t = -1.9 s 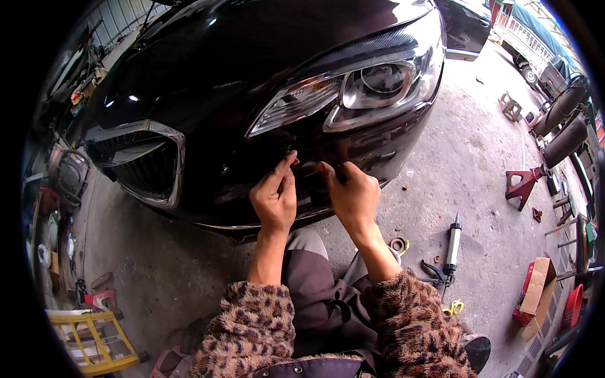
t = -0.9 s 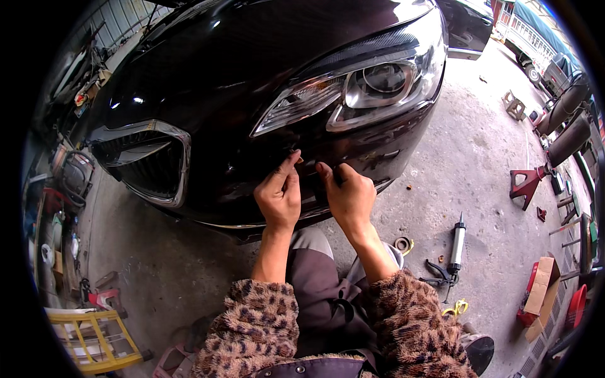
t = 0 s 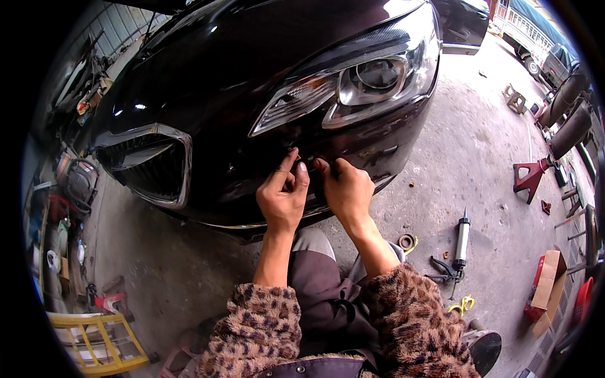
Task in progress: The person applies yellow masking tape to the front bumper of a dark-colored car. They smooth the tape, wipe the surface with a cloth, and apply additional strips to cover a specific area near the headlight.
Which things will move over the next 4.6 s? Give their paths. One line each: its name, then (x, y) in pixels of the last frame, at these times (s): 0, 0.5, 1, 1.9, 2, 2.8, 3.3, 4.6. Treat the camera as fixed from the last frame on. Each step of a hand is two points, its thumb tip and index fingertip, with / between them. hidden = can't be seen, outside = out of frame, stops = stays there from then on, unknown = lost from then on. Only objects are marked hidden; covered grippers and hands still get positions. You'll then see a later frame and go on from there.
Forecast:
left hand: (299, 166)/(294, 152) (300, 154)/(291, 146) (300, 155)/(294, 170) (301, 158)/(294, 172) (300, 157)/(294, 174) (300, 156)/(296, 184) stops
right hand: (319, 161)/(337, 177) (317, 160)/(335, 175) (317, 159)/(335, 174) (322, 145)/(342, 162) (323, 145)/(342, 164) (338, 172)/(353, 193) (340, 172)/(355, 194) (346, 164)/(351, 180)

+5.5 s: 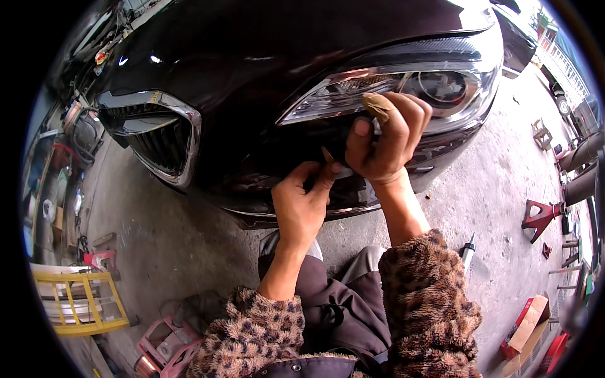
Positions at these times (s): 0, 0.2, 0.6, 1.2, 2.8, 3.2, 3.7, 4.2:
left hand: (336, 165)/(328, 178) (340, 162)/(336, 170) (331, 156)/(337, 164) (334, 174)/(344, 175) (329, 162)/(326, 150) (332, 155)/(311, 159) (322, 152)/(295, 172) (294, 150)/(286, 164)
right hand: (359, 114)/(372, 92) (358, 113)/(371, 97) (382, 172)/(380, 199) (379, 175)/(391, 201) (366, 168)/(387, 194) (364, 151)/(379, 181) (358, 153)/(376, 182) (416, 252)/(410, 260)

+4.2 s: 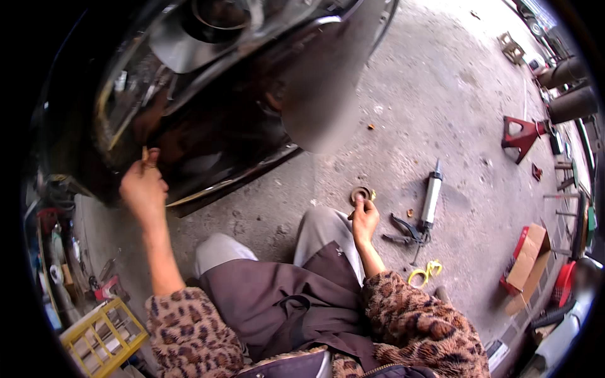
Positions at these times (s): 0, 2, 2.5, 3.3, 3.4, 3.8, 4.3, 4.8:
yellow masking tape roll: (418, 279) (427, 276) (408, 236) (311, 292) (309, 292) (315, 290) (331, 245) (301, 263)
crumpled piece of yellow tape: (434, 268) hidden (401, 215) (298, 241) (292, 250) (267, 280) (232, 258) (277, 242)
left hand: (153, 147)/(158, 159) (118, 157)/(121, 159) (159, 134)/(164, 150) (307, 270)/(308, 236) (308, 273)/(309, 242) (265, 266)/(263, 264) (244, 277)/(239, 270) (275, 256)/(298, 248)
right hand: (358, 196)/(355, 205) (426, 282)/(431, 287) (416, 235)/(420, 227) (325, 267)/(314, 244) (318, 272)/(307, 248) (323, 265)/(314, 256) (341, 222)/(336, 208) (302, 266)/(306, 246)

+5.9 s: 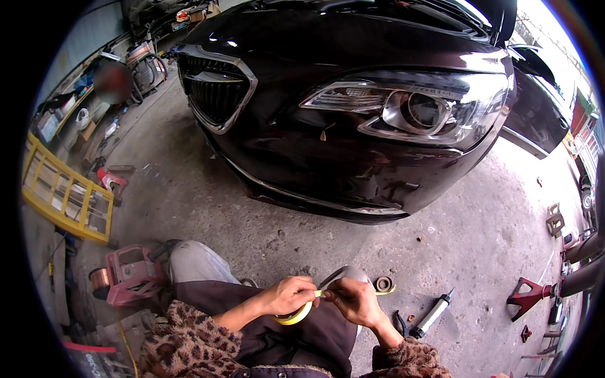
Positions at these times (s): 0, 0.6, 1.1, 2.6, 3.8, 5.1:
yellow masking tape roll: (293, 311) (282, 281) (288, 283) (332, 321) (300, 324) (275, 325)
crumpled piece of yellow tape: (319, 294) (397, 283) (406, 319) (369, 285) (392, 309) (267, 287)
left hand: (313, 295)/(314, 302) (279, 254)/(287, 265) (289, 256)/(293, 269) (358, 301)/(357, 298) (318, 303)/(318, 297) (264, 286)/(263, 282)
right hand: (328, 295)/(330, 291) (425, 271)/(422, 270) (427, 295)/(429, 290) (379, 290)/(361, 284) (392, 309)/(395, 309) (275, 297)/(272, 280)

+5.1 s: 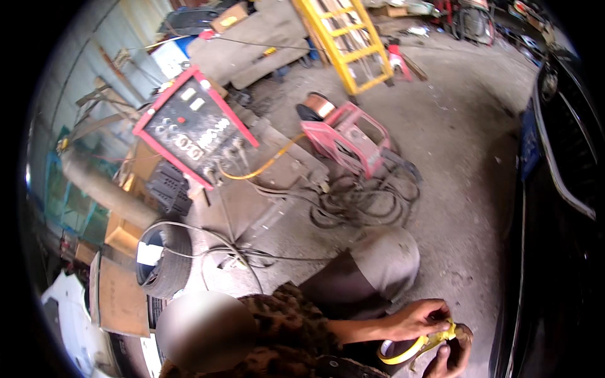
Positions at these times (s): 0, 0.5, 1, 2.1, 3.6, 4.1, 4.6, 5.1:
yellow masking tape roll: (403, 349) (399, 343) (398, 319) (436, 314) (451, 338) (452, 347) (470, 346) (484, 346)
crumpled piece of yellow tape: (448, 332) (449, 318) (426, 296) (351, 233) hidden hidden hidden hidden
left hand: (447, 328)/(448, 321) (445, 324)/(454, 313) (429, 278)/(432, 280) (351, 237)/(354, 221) (451, 319)/(463, 308) (475, 293)/(472, 288) (479, 351)/(491, 345) (507, 329)/(513, 328)
right hand: (443, 350)/(456, 334) (451, 331)/(457, 316) (373, 329)/(407, 315) (425, 329)/(435, 321) (442, 354)/(446, 344) (443, 358)/(449, 352) (447, 344)/(473, 352) (479, 341)/(483, 341)

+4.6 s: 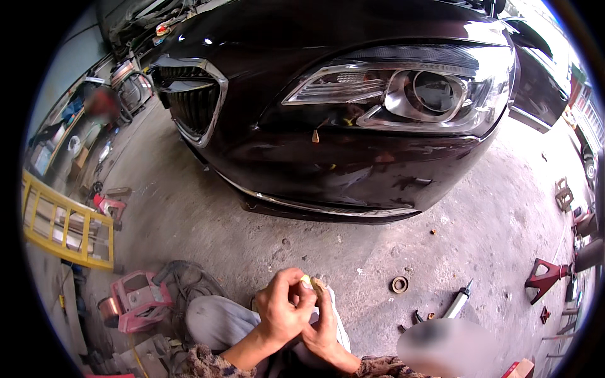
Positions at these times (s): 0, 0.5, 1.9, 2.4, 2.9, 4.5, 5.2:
yellow masking tape roll: (308, 284) (319, 264) (328, 183) (325, 177) (319, 192) (333, 161) (330, 156)
left hand: (303, 286)/(298, 275) (295, 247)/(299, 238) (305, 144)/(303, 139) (302, 158)/(299, 146) (307, 154)/(300, 145) (311, 116)/(309, 153) (315, 105)/(307, 149)
right hand: (296, 310)/(315, 282) (310, 271)/(313, 265) (349, 191)/(341, 198) (344, 176)/(339, 186) (320, 161)/(313, 176) (331, 111)/(323, 129) (326, 111)/(323, 124)

